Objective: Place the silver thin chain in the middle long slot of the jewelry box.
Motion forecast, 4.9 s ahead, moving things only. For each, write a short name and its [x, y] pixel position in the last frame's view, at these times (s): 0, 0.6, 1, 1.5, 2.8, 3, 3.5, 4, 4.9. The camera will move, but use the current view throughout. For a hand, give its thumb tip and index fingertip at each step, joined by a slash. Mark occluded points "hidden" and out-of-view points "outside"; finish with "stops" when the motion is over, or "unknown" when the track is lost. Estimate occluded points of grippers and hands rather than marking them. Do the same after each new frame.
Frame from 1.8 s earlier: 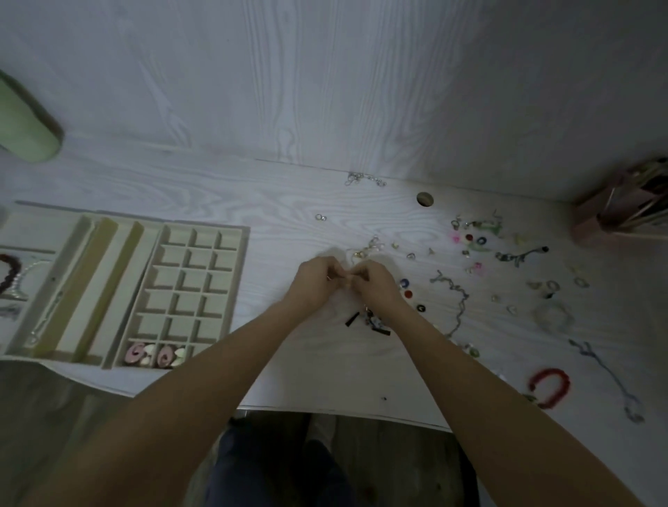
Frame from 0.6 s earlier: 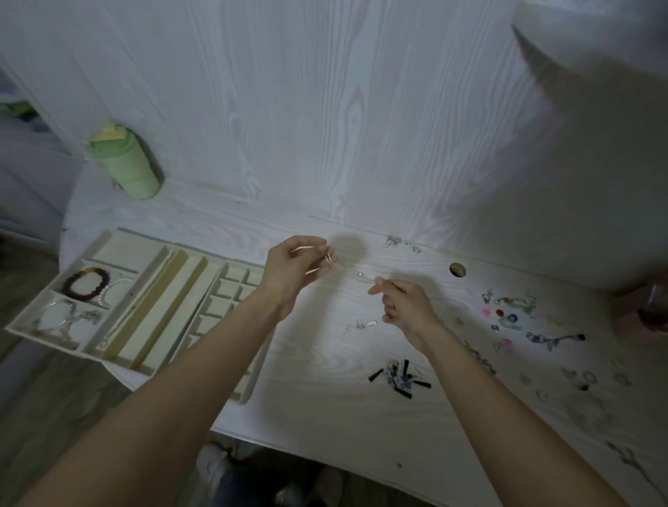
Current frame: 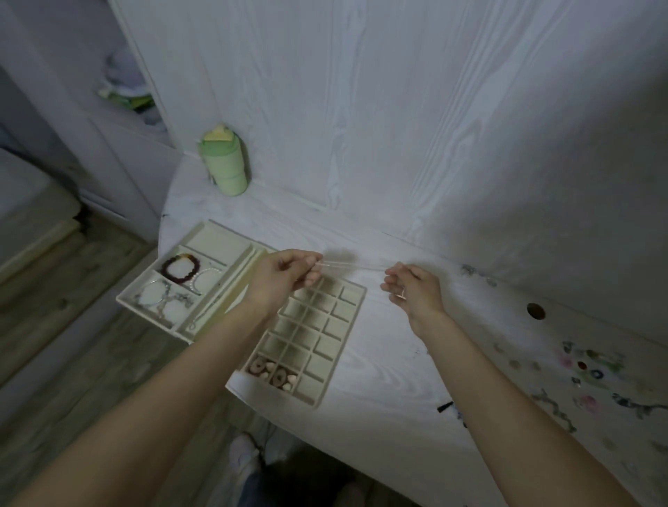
thin silver chain: [355, 267] [215, 244] [136, 245] [113, 240] [139, 271] [158, 271] [198, 241] [216, 241] [211, 248]
left hand: [310, 260]/[320, 260] [213, 227]/[221, 232] [180, 227]/[187, 230] [140, 220]/[147, 226] [184, 252]/[183, 257] [210, 251]/[209, 255] [229, 242]/[229, 238] [236, 246]/[240, 245] [227, 257]/[243, 250]
right hand: [395, 264]/[387, 272] [274, 256]/[268, 257] [191, 265]/[184, 260] [194, 268]/[195, 277] [204, 299]/[205, 307] [220, 276]/[221, 277] [238, 256]/[237, 252] [252, 250]/[244, 253] [266, 252]/[258, 246]

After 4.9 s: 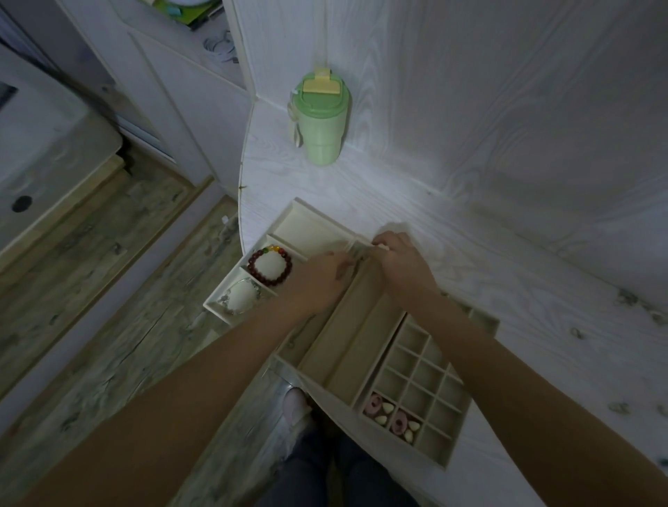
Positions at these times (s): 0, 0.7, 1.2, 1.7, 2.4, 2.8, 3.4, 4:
thin silver chain: [344, 280] [330, 284] stops
left hand: [340, 269]/[354, 256] [317, 297]/[311, 309] [298, 304]/[333, 299] [295, 332]/[320, 322] [319, 285]/[355, 269] [329, 284]/[351, 268] [327, 272]/[353, 258] [564, 373]/[569, 361]
right hand: [382, 260]/[368, 247] [370, 262]/[354, 251] [354, 291]/[333, 276] [356, 296]/[338, 283] [377, 256]/[362, 244] [368, 252]/[358, 246] [386, 264]/[368, 243] [603, 414]/[599, 377]

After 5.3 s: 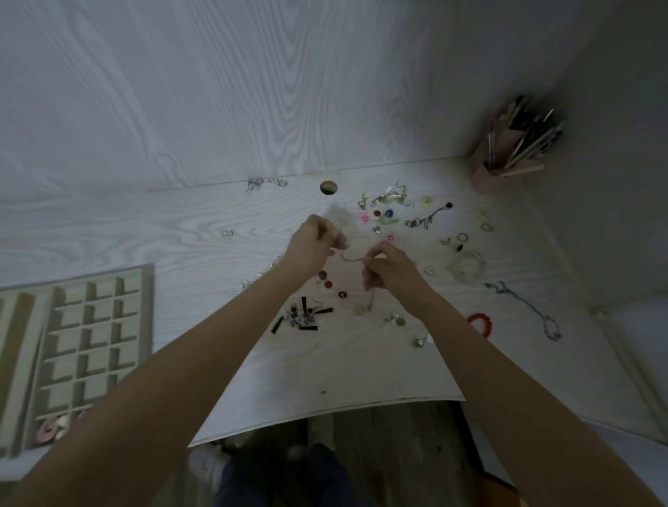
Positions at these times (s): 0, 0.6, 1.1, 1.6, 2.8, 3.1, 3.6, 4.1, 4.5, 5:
thin silver chain with pendant: [357, 260] [216, 236] outside outside outside outside outside outside outside outside
left hand: [332, 228]/[335, 232] [154, 179]/[162, 172] outside outside outside outside outside outside outside outside
right hand: [364, 257]/[368, 262] [286, 229]/[271, 241] [52, 285]/[41, 280] outside outside outside outside outside outside outside

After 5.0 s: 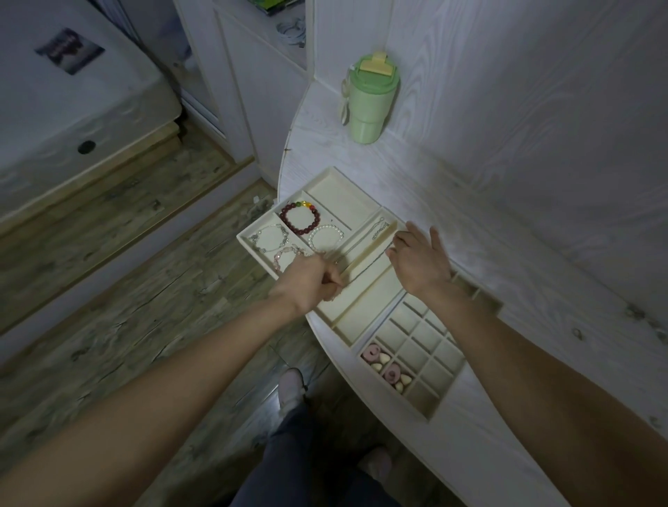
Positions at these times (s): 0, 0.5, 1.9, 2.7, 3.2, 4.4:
left hand: [335, 288]/[342, 290] [331, 294]/[333, 294] [311, 308]/[316, 311] [320, 293]/[333, 278] [339, 283]/[365, 262] [506, 330]/[505, 326]
right hand: [394, 249]/[394, 235] [397, 251]/[392, 236] [353, 292]/[349, 279] [383, 270]/[373, 253] [392, 252]/[398, 226] [553, 356]/[551, 333]

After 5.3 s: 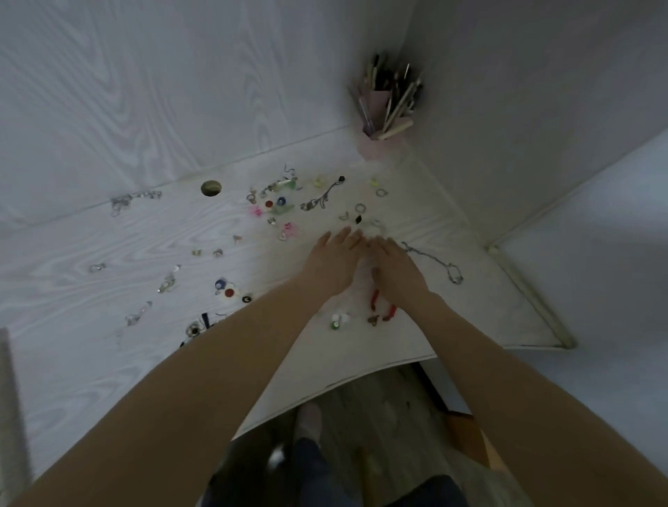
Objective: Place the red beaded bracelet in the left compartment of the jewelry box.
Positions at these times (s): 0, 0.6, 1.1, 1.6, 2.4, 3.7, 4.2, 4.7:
clear beaded bracelet: [373, 231] [346, 234] [134, 282] outside outside outside outside outside
left hand: [344, 260]/[364, 232] [328, 230]/[329, 233] [81, 275]/[103, 261] outside outside outside outside outside
right hand: [378, 265]/[373, 236] [353, 221]/[353, 226] [124, 294]/[117, 293] outside outside outside outside outside

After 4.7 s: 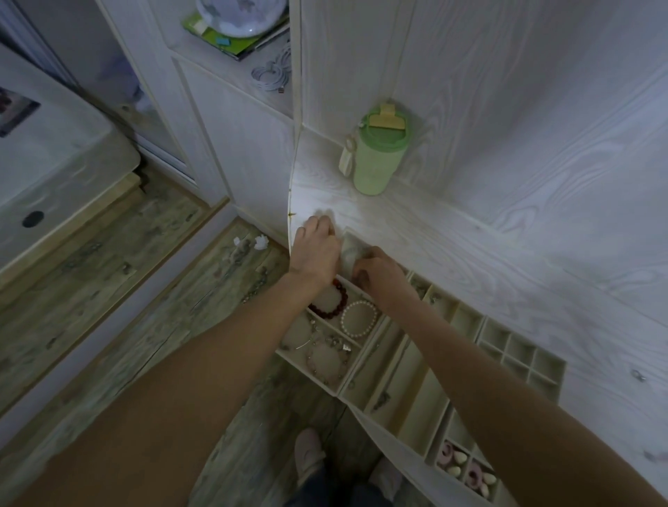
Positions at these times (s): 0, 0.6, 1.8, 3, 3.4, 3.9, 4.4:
left hand: [332, 252]/[335, 243] [339, 242]/[343, 237] [328, 265]/[348, 264] [425, 301]/[433, 290] outside outside outside
right hand: [362, 277]/[356, 280] [372, 279]/[362, 275] [354, 272]/[354, 274] [463, 320]/[457, 300] outside outside outside

